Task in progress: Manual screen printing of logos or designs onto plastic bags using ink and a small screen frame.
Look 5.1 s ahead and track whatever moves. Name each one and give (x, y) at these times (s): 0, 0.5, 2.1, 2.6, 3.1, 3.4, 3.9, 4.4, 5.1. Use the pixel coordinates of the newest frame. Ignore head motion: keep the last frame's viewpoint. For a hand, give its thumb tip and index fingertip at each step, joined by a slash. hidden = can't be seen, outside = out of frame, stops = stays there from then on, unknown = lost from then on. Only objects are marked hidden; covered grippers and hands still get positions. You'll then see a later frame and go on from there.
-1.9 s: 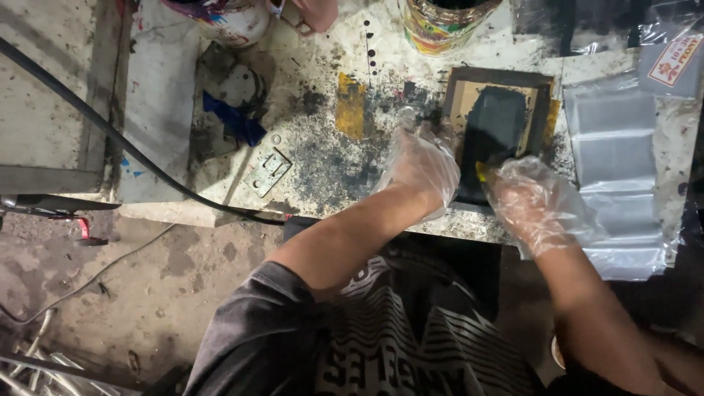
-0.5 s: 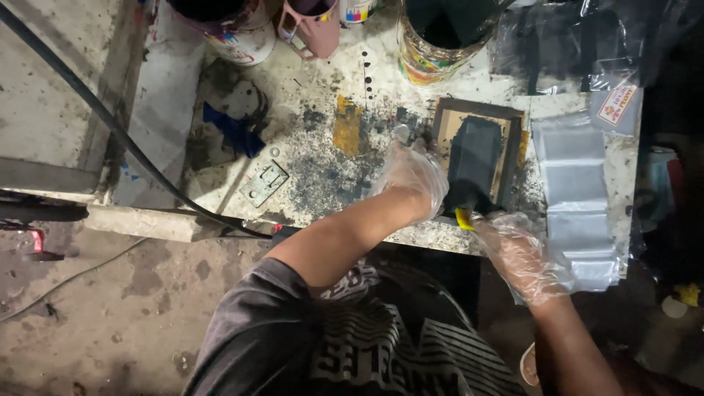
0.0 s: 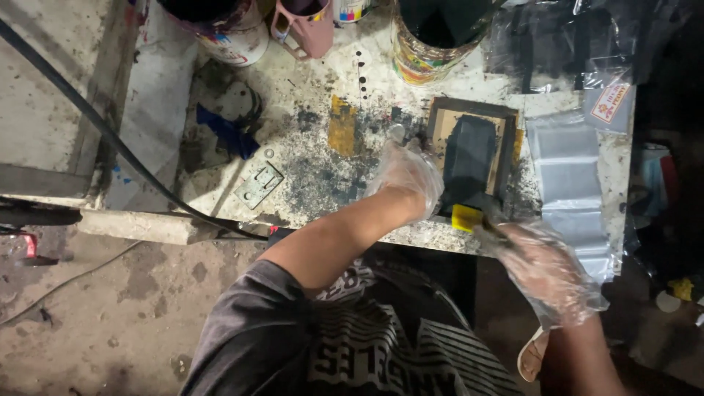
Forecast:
wooden screen printing frame: (471, 158) (478, 163) (467, 156) (558, 144) (452, 158) (417, 157) (422, 151) stops
yellow squeegee: (466, 218) (466, 218) (470, 218) (549, 219) (463, 220) (429, 217) (423, 213) stops
left hand: (410, 203)/(419, 171) (390, 143)/(421, 133) (308, 145)/(335, 147) (291, 141)/(334, 136) (295, 137)/(340, 129) (292, 118)/(330, 110) (329, 134)/(369, 133) (341, 141)/(381, 142) (352, 153)/(389, 155)
right hand: (522, 231)/(475, 222) (541, 230)/(548, 224) (496, 210)/(495, 214) (594, 229)/(601, 234) (492, 223)/(484, 206) (457, 210)/(449, 206) (441, 204)/(451, 208) (444, 207)/(454, 212) (439, 208)/(449, 218)

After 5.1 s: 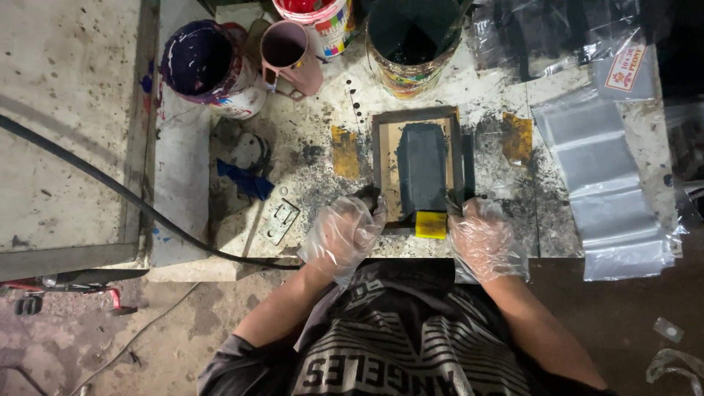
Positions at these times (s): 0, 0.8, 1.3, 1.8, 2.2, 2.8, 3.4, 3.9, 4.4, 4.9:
wooden screen printing frame: (418, 169) (419, 171) (410, 171) (406, 169) (406, 169) (406, 169) (404, 161) (404, 162) (410, 166) (411, 167)
yellow squeegee: (430, 224) (430, 224) (430, 224) (413, 225) (420, 164) (408, 125) (414, 171) (426, 222) (404, 143) (433, 189)
left hand: (343, 186)/(377, 183) (340, 189)/(372, 188) (326, 186)/(356, 173) (339, 206)/(344, 209) (336, 214)/(349, 223) (344, 211)/(355, 211) (348, 205)/(350, 213) (349, 211)/(351, 210) (345, 214)/(354, 208) (344, 213)/(357, 204)
right hand: (455, 217)/(467, 225) (458, 217)/(463, 216) (466, 222)/(462, 215) (427, 233)/(395, 232) (425, 159)/(425, 147) (424, 125)/(437, 122) (475, 139)/(457, 137) (493, 196)/(480, 188) (455, 132)/(436, 129) (476, 172)/(439, 160)

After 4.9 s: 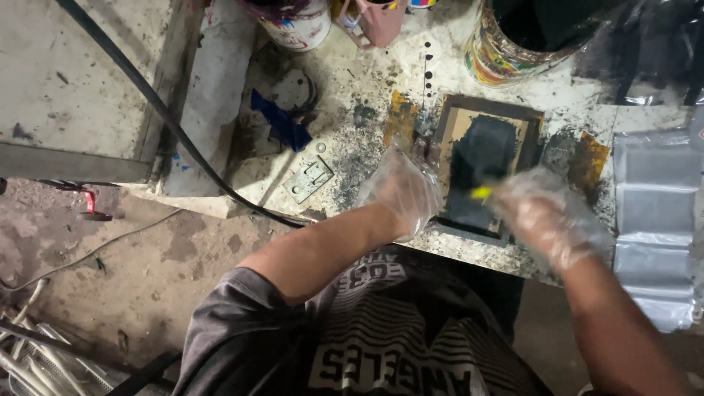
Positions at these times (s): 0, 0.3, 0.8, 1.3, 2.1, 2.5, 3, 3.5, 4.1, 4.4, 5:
yellow squeegee: (482, 192) (497, 122) (479, 205) (481, 219) (472, 194) (468, 225) (493, 169) (482, 157) (468, 224) (467, 231) (489, 166)
right hand: (537, 189)/(500, 165) (504, 129)/(512, 133) (541, 202)/(507, 203) (559, 261)/(500, 201) (487, 174)/(529, 178) (482, 201)/(498, 222) (623, 185)/(554, 148) (542, 141)/(526, 139) (491, 219)/(466, 221) (472, 247)/(484, 245) (503, 188)/(499, 171)

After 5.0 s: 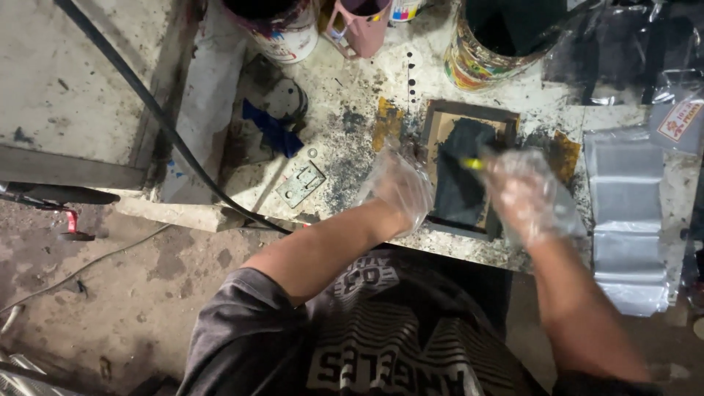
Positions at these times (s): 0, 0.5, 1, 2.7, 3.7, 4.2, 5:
wooden screen printing frame: (468, 169) (468, 164) (471, 163) (485, 168) (462, 169) (475, 164) (420, 153)
yellow squeegee: (473, 164) (470, 131) (463, 205) (470, 226) (470, 226) (469, 224) (421, 215)
left hand: (398, 199)/(405, 186) (395, 195)/(408, 181) (399, 196)/(400, 204) (390, 175)/(413, 147) (403, 148)/(414, 149) (402, 145)/(417, 148) (366, 134)/(353, 128)
right hand: (486, 183)/(482, 168) (473, 145)/(481, 156) (464, 184)/(475, 195) (590, 241)/(581, 226) (567, 234)/(561, 236) (566, 240)/(565, 224) (565, 237)/(558, 237)

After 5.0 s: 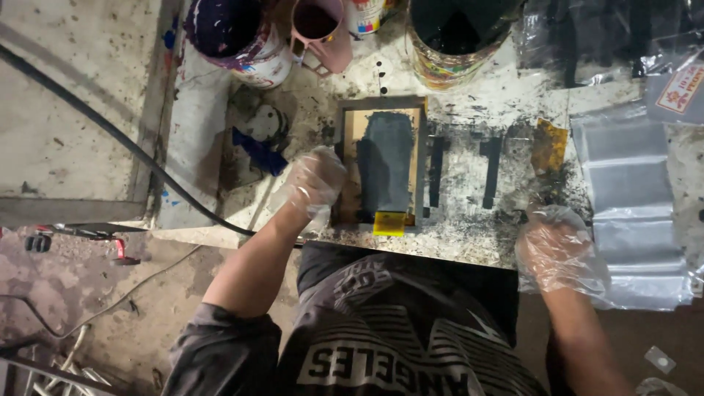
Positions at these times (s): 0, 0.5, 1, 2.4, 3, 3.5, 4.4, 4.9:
yellow squeegee: (389, 223) (393, 222) (393, 222) (368, 213) (424, 114) (415, 122) (377, 206) (356, 187)
left hand: (327, 151)/(311, 148) (328, 156)/(311, 152) (332, 153)/(327, 148) (362, 206)/(345, 162) (332, 199)/(346, 196) (321, 205)/(337, 202) (319, 199)/(319, 211) (317, 200)/(318, 212)
right hand: (557, 233)/(547, 233) (580, 247)/(515, 205) (559, 238)/(513, 204) (426, 183)/(390, 203) (426, 122)/(432, 116) (428, 128)/(423, 119) (425, 214)/(395, 204) (445, 209)/(379, 174)

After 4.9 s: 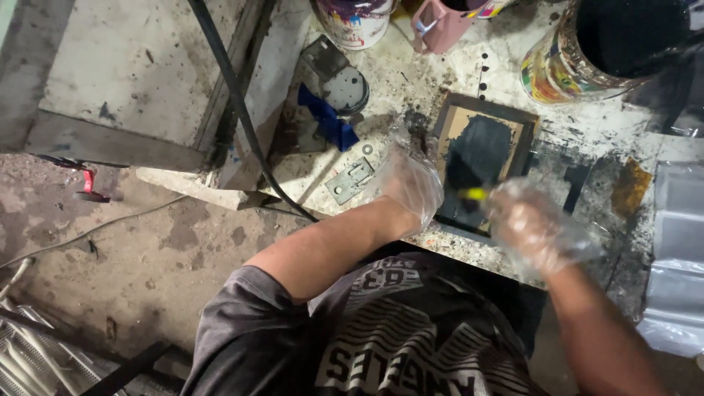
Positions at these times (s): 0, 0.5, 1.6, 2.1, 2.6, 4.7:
wooden screen printing frame: (480, 165) (474, 166) (481, 160) (475, 167) (480, 165) (505, 179)
yellow squeegee: (474, 195) (487, 121) (462, 222) (490, 114) (478, 144) (494, 238)
left hand: (403, 193)/(406, 207) (406, 194)/(400, 207) (405, 187)/(409, 204) (402, 190)/(406, 207) (404, 190)/(410, 208) (434, 146)/(415, 145)
right hand: (597, 247)/(520, 190) (536, 122)/(528, 128) (485, 216)/(468, 221) (559, 158)/(522, 125) (537, 147)/(535, 136) (665, 282)/(660, 276)

